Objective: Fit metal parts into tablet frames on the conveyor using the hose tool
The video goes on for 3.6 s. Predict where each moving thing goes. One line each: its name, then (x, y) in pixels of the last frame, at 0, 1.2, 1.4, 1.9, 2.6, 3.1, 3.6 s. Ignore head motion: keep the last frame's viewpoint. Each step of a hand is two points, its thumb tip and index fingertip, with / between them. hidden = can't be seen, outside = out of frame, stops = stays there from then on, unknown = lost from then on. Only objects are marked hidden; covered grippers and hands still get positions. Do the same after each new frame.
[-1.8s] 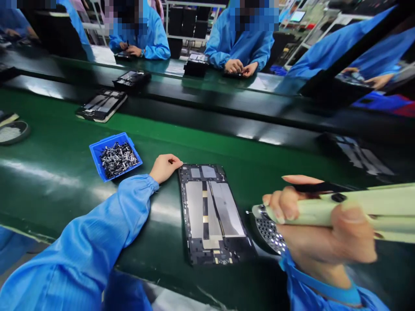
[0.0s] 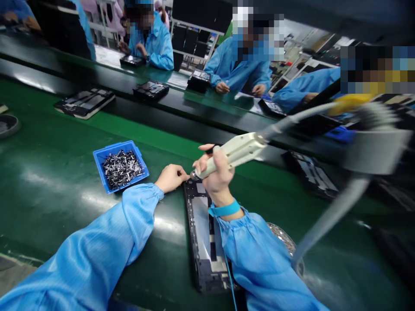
cream electric screwdriver with hose: (232, 155) (374, 235) (362, 228) (346, 219) outside (396, 257) (383, 251)
black tablet frame with silver panel: (206, 233) (192, 144) (190, 134) (135, 115) stops
left hand: (188, 177)/(187, 180) (190, 162)/(200, 156) (190, 150)/(193, 144) (200, 172)/(195, 174) (211, 173)/(204, 176) (215, 174)/(204, 175) (215, 175)/(205, 176)
right hand: (217, 146)/(205, 151) (343, 220)/(332, 214) (335, 218)/(326, 215) (316, 212)/(314, 220) (377, 227)/(371, 227) (336, 225)/(323, 224) (328, 223)/(316, 222)

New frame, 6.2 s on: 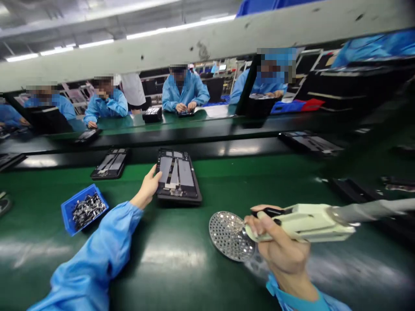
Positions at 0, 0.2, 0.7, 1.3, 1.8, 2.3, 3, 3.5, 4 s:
cream electric screwdriver with hose: (302, 224) (283, 229) (182, 251) (165, 251) (237, 234) (283, 225) (275, 220) (256, 222) (239, 223)
black tablet frame with silver panel: (177, 175) (172, 217) (175, 232) stops
left hand: (164, 174)/(161, 166) (157, 219)/(153, 201) (107, 201)/(105, 203) (106, 192)/(101, 199) unknown
right hand: (261, 215)/(256, 213) (252, 222)/(245, 220) (169, 255)/(169, 245) (155, 253)/(161, 250) (221, 234)/(216, 228) (243, 213)/(246, 217) (236, 212)/(241, 218) unknown

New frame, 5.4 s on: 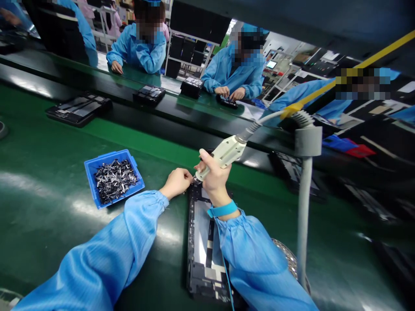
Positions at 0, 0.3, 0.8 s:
right hand: (200, 150)/(204, 160) (209, 148)/(211, 161) unknown

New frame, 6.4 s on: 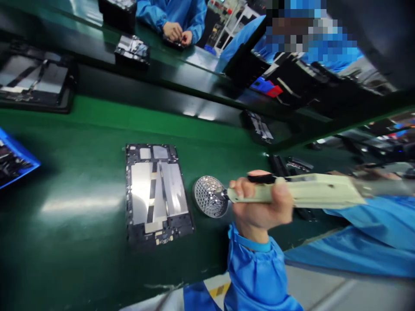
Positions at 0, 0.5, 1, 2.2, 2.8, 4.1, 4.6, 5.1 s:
cream electric screwdriver with hose: (298, 191) (209, 262) (195, 261) (286, 194) (279, 191) (265, 198) (188, 107) (147, 104)
small metal bracket: hidden hidden (137, 186) (156, 178) (143, 166) (134, 148) (136, 149) (138, 150)
right hand: (281, 182)/(251, 176) (215, 276)/(179, 239) (191, 268)/(168, 243) (267, 187)/(246, 181) (263, 186)/(242, 182) (275, 192)/(243, 180) (159, 96)/(152, 114) (123, 93)/(125, 108)

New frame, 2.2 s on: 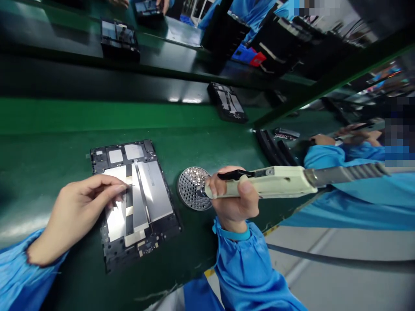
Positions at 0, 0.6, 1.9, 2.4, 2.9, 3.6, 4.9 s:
cream electric screwdriver with hose: (263, 183) (255, 182) (235, 199) (117, 105) (85, 105) (85, 106) (254, 168)
black tablet frame with silver panel: (134, 200) (134, 200) (134, 200) (134, 200) (134, 200) (134, 200) (88, 84)
small metal bracket: (128, 186) (111, 175) (104, 155) (107, 154) (110, 156) (108, 156) hidden
left hand: (124, 185)/(123, 188) (116, 175)/(111, 172) (99, 155)/(104, 154) (101, 153)/(107, 156) (104, 154)/(108, 156) (102, 153)/(106, 158) (88, 118)/(85, 111)
right hand: (242, 178)/(222, 174) (238, 178)/(218, 175) (244, 192)/(212, 179) (69, 96)/(88, 118) (46, 96)/(63, 113) (33, 82)/(65, 108) (235, 160)/(221, 173)

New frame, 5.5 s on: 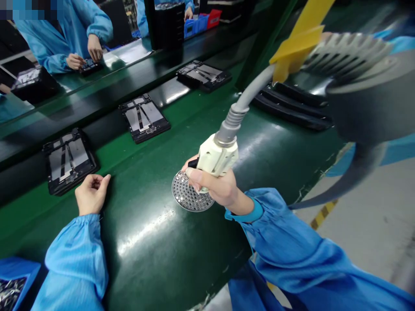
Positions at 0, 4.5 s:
cream electric screwdriver with hose: (214, 162) (225, 204)
left hand: (109, 177)/(103, 181) (82, 261)/(85, 263)
right hand: (181, 172)/(192, 174) (211, 201)/(191, 197)

